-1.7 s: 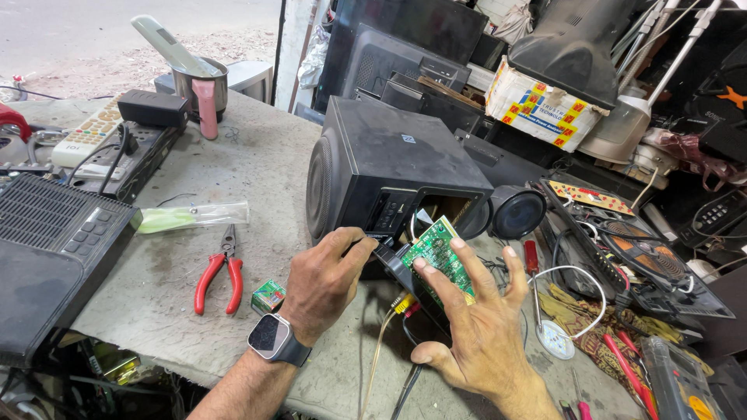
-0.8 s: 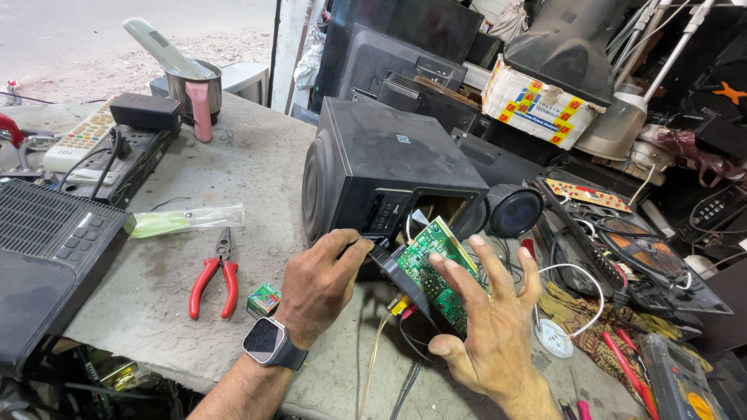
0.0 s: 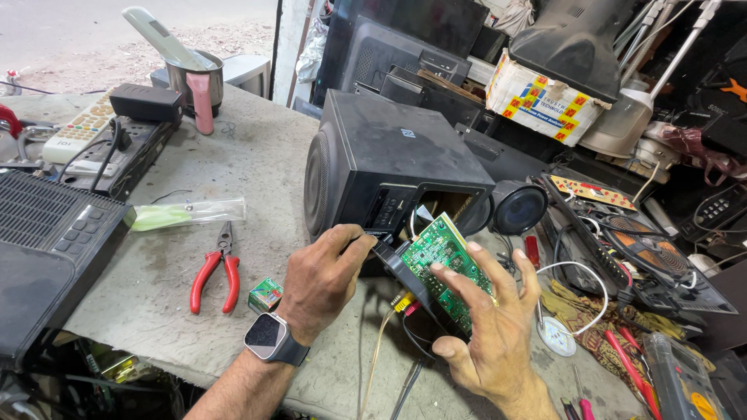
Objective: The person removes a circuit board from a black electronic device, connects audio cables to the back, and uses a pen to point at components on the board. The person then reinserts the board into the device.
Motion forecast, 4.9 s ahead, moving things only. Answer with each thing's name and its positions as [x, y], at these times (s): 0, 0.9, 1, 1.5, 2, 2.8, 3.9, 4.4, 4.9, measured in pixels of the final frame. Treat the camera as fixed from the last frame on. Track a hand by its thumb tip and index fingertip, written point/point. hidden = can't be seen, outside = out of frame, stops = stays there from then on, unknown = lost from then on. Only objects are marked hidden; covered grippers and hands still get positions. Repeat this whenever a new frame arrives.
green circuit board on black plastic panel: [444, 266] [440, 263] [440, 262] [439, 263] [439, 266] [444, 269] [425, 280] [440, 288] [440, 288]
left hand: [354, 252]/[369, 239] [356, 252]/[369, 238] [355, 251]/[369, 237] [354, 251]/[369, 237] [356, 252]/[368, 237] [352, 264]/[373, 242] [342, 269]/[347, 248] unknown
right hand: [433, 343]/[448, 270] [409, 348]/[427, 264] [409, 348]/[427, 264] [404, 345]/[425, 263] [420, 338]/[443, 266] [381, 341]/[431, 276] outside outside outside

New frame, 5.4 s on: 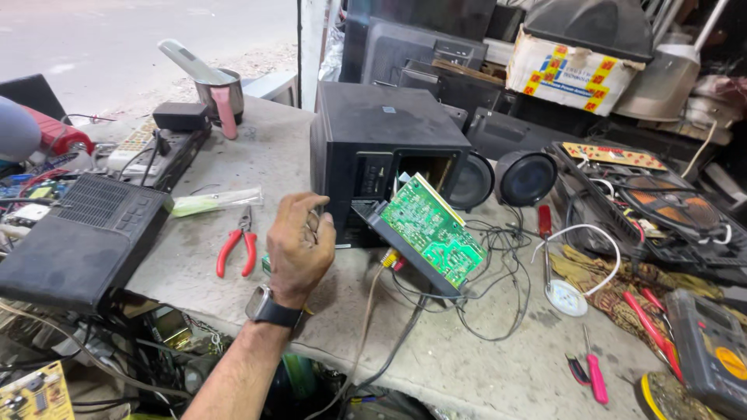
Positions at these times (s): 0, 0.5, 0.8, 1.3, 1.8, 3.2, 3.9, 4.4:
green circuit board on black plastic panel: [427, 236] [427, 236] [427, 236] [426, 233] [433, 232] [429, 224] stops
dark pen-like tweezers: hidden hidden hidden [516, 289] [451, 258] [449, 246] [460, 239] [448, 246]
left hand: [325, 216]/[323, 200] [308, 159]/[299, 146] [319, 98]/[320, 97] [356, 174]/[341, 179] [352, 229]/[352, 207] [352, 222]/[352, 209] [347, 213]/[349, 206] [349, 216]/[348, 208]

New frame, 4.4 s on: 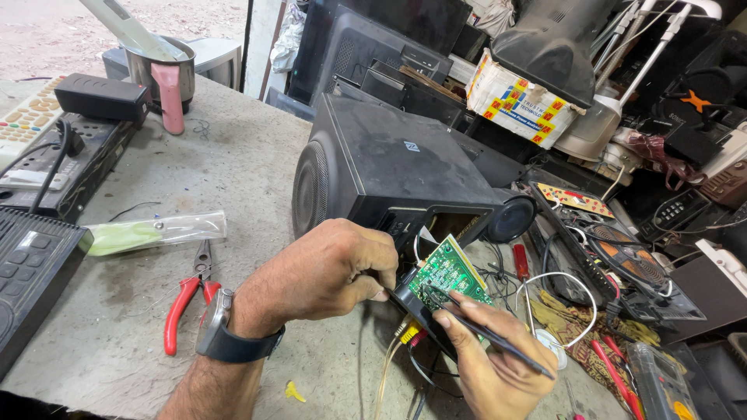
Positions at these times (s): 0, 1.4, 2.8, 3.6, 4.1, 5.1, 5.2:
dark pen-like tweezers: [493, 336] [498, 333] hidden [720, 406] [683, 348] [582, 339] [582, 339]
left hand: [382, 296]/[381, 286] [379, 295]/[382, 285] [363, 231]/[354, 222] [216, 205]/[237, 196] [238, 60]/[264, 72] [350, 159]/[332, 115] [355, 165]/[338, 114]
right hand: [449, 320]/[468, 307] [448, 318]/[467, 304] [614, 355]/[601, 334] [732, 355]/[708, 334] [664, 314]/[686, 301] [553, 300]/[564, 292] [554, 300]/[570, 293]

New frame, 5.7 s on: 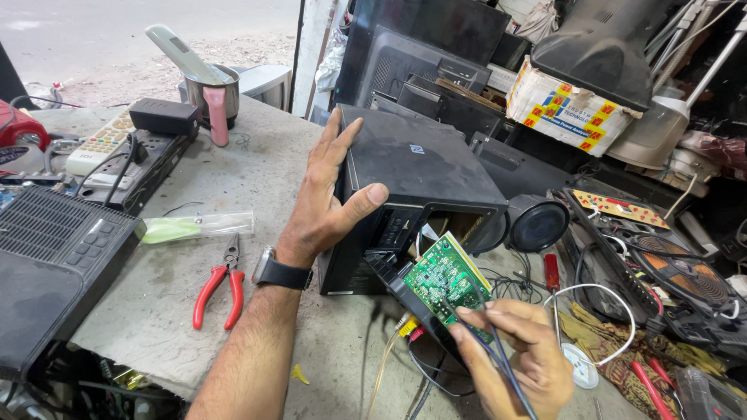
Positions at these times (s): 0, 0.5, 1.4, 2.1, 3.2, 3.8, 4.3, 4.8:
dark pen-like tweezers: [503, 362] [470, 346] [468, 349] [519, 352] [488, 354] [502, 349] [561, 303] [540, 330]
left hand: [384, 192]/[357, 122] [383, 194]/[358, 127] [383, 194]/[359, 128] [382, 194]/[359, 131] [385, 194]/[363, 135] [386, 193]/[362, 134] [408, 214]/[375, 139] [407, 213]/[379, 142]
right hand: [464, 330]/[495, 313] [432, 319]/[457, 303] [429, 323]/[447, 280] [464, 329]/[498, 292] [471, 344]/[478, 362] [482, 335]/[488, 354] [582, 290]/[540, 275] [482, 301]/[523, 286]

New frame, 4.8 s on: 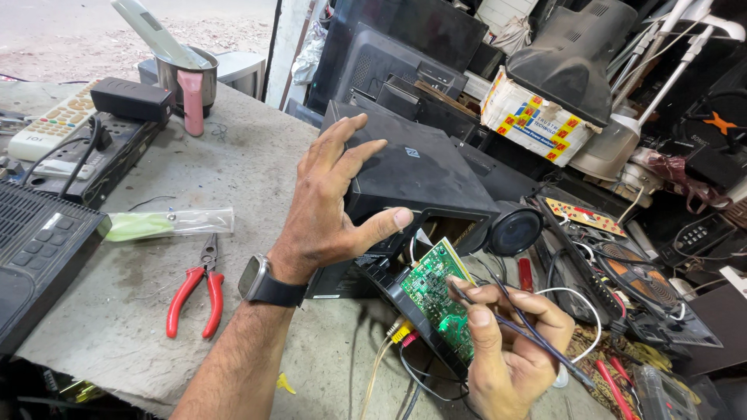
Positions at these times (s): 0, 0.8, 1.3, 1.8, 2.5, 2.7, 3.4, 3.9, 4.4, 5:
dark pen-like tweezers: [533, 337] [501, 317] [498, 317] [500, 316] [508, 319] [507, 321] [504, 321] [530, 334] [513, 341] [494, 328]
left hand: [407, 219]/[380, 146] [404, 212]/[375, 144] [405, 212]/[378, 146] [401, 276]/[379, 140] [383, 302]/[370, 134] stops
right hand: [478, 308]/[517, 294] [450, 302]/[481, 284] [446, 301]/[478, 282] [449, 299]/[480, 282] [455, 299]/[486, 284] [454, 300]/[486, 284] [449, 301]/[480, 284] [472, 308]/[509, 292] [470, 326]/[493, 306] [452, 316]/[472, 299]

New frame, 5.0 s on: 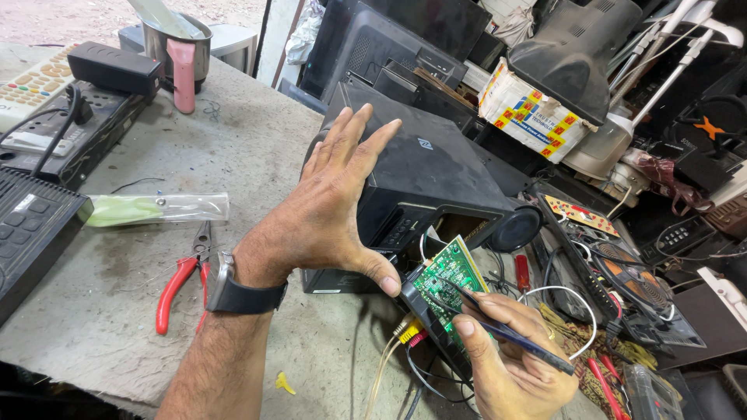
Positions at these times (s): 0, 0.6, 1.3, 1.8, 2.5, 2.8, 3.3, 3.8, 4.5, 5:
dark pen-like tweezers: [508, 333] [504, 331] [496, 339] [493, 335] [495, 331] [495, 330] [493, 331] [495, 330] [496, 326] [497, 324]

